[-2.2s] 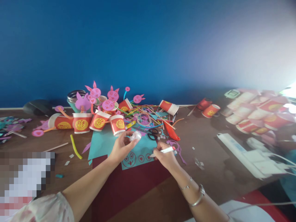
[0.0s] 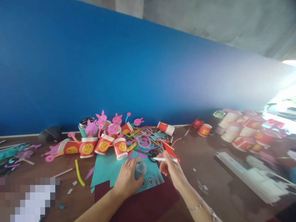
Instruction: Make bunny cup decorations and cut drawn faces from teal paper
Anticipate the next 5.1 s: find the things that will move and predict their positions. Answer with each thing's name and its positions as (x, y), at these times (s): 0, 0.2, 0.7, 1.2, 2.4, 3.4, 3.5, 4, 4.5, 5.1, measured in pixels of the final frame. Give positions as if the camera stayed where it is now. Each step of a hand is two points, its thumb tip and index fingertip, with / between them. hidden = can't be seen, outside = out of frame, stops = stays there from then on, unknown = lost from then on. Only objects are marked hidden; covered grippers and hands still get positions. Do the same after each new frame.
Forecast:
clear tape roll: (141, 168) (141, 168) (141, 168) (141, 168) (137, 161) (133, 154) stops
white marker with red end: (166, 160) (147, 152) (138, 151) (145, 155) (147, 145) hidden hidden hidden hidden hidden
black-handled scissors: (152, 157) (152, 157) (152, 157) (152, 157) (152, 157) (157, 159) (163, 163) (178, 176) (168, 172) (168, 172)
large teal paper sheet: (121, 171) (121, 171) (121, 171) (121, 171) (121, 171) (127, 170) (127, 170) (125, 171) stops
left hand: (140, 174)/(141, 159) (129, 167)/(132, 154) (130, 154)/(129, 151) (127, 153)/(130, 163) (135, 166)/(138, 155) (143, 189)/(146, 188) (143, 189)/(145, 189) (135, 195)/(140, 194) (134, 198)/(141, 197) (134, 198)/(140, 198)
right hand: (163, 152)/(157, 157) (141, 154)/(139, 151) (136, 155)/(130, 149) (148, 151)/(143, 155) (149, 149)/(148, 146) (166, 162)/(155, 157) (170, 169)/(161, 163) (177, 181)/(175, 184) (169, 175)/(168, 179) (170, 175)/(167, 180)

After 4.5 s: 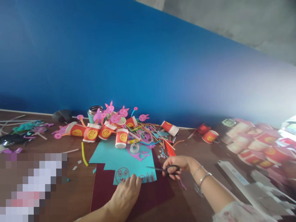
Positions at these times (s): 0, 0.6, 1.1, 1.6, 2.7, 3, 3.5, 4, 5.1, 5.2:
black-handled scissors: (166, 169) (166, 170) (163, 168) (162, 163) (157, 159) (157, 164) (159, 170) (151, 178) (141, 179) (145, 176)
large teal paper sheet: (124, 161) (124, 161) (124, 161) (124, 159) (116, 153) stops
left hand: (130, 186)/(136, 187) (130, 186)/(136, 187) (130, 188)/(137, 189) (144, 191)/(141, 203) (139, 172)/(139, 182) (139, 171)/(140, 182) (131, 165)/(130, 177) (126, 163)/(125, 173) stops
right hand: (167, 172)/(165, 176) (167, 172)/(164, 176) (165, 172)/(162, 174) (164, 167)/(158, 168) (155, 168)/(151, 167) (154, 171)/(151, 171) (151, 177)/(152, 175) (141, 181)/(139, 182) (131, 176)/(133, 181) (135, 176)/(139, 179)

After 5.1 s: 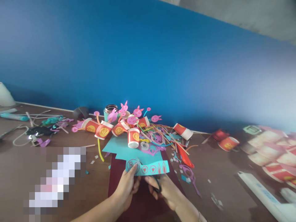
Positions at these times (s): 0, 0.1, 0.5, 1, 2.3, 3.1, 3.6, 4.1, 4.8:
black-handled scissors: (156, 181) (159, 179) (161, 173) (165, 176) (142, 155) (158, 146) (158, 151) (149, 159) (149, 159)
teal paper strip with red drawings: (147, 168) (148, 168) (147, 166) (145, 165) (143, 168) (137, 148) (136, 147) (128, 146) (129, 147)
large teal paper sheet: (130, 152) (130, 152) (129, 151) (128, 151) (118, 146) (132, 169) stops
left hand: (139, 162)/(137, 172) (139, 162)/(137, 172) (138, 161)/(137, 170) (136, 160)/(135, 170) (133, 162)/(130, 172) (140, 149)/(139, 161) (148, 147)/(143, 158) (144, 144)/(144, 147) (145, 145)/(145, 149)
right hand: (145, 177)/(146, 182) (148, 177)/(152, 180) (154, 167)/(155, 171) (160, 176)/(158, 179) (143, 158)/(140, 161) (150, 147)/(152, 143) (150, 149)/(154, 146) (143, 157)/(143, 156) (144, 157)/(143, 155)

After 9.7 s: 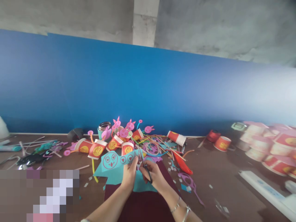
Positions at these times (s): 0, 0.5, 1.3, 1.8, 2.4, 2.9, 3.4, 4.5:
black-handled scissors: (146, 167) (146, 167) (146, 166) (154, 160) (149, 164) (147, 167) stops
teal paper strip with red drawings: (122, 159) (122, 158) (123, 158) (139, 146) (141, 138) (144, 142) stops
left hand: (138, 156)/(138, 158) (139, 157)/(138, 159) (139, 157)/(138, 161) (146, 160)/(144, 168) (138, 155)/(138, 159) stops
right hand: (137, 169)/(141, 170) (138, 169)/(141, 170) (138, 167)/(142, 169) (148, 160)/(149, 164) (145, 164)/(145, 166) (140, 171)/(141, 171) (141, 171)/(142, 172) (141, 172)/(143, 173)

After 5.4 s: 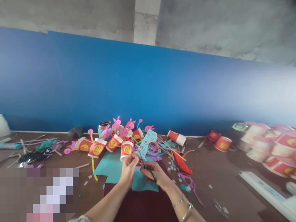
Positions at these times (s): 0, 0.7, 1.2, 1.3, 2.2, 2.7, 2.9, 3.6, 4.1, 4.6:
black-handled scissors: (147, 168) (148, 168) (149, 168) (150, 168) (153, 169) (155, 170) (155, 169) (161, 158) (158, 160) (146, 166)
teal paper strip with red drawings: (146, 144) (148, 144) (151, 144) (152, 144) (159, 151) (161, 153) (160, 154) (155, 149) (133, 153) (128, 154)
left hand: (140, 156)/(137, 161) (141, 158)/(138, 161) (142, 159)/(139, 162) (143, 159)/(139, 162) (144, 163)/(141, 163) (145, 165)/(142, 166) (144, 164)/(141, 164) (143, 168)/(140, 165) (144, 157)/(145, 164) (138, 153)/(139, 162)
right hand: (139, 171)/(142, 172) (141, 170)/(144, 173) (142, 172)/(145, 172) (143, 172)/(145, 173) (149, 175)/(150, 176) (152, 176)/(152, 179) (153, 176)/(152, 178) (155, 159)/(156, 158) (151, 161)/(150, 157) (140, 168)/(141, 169)

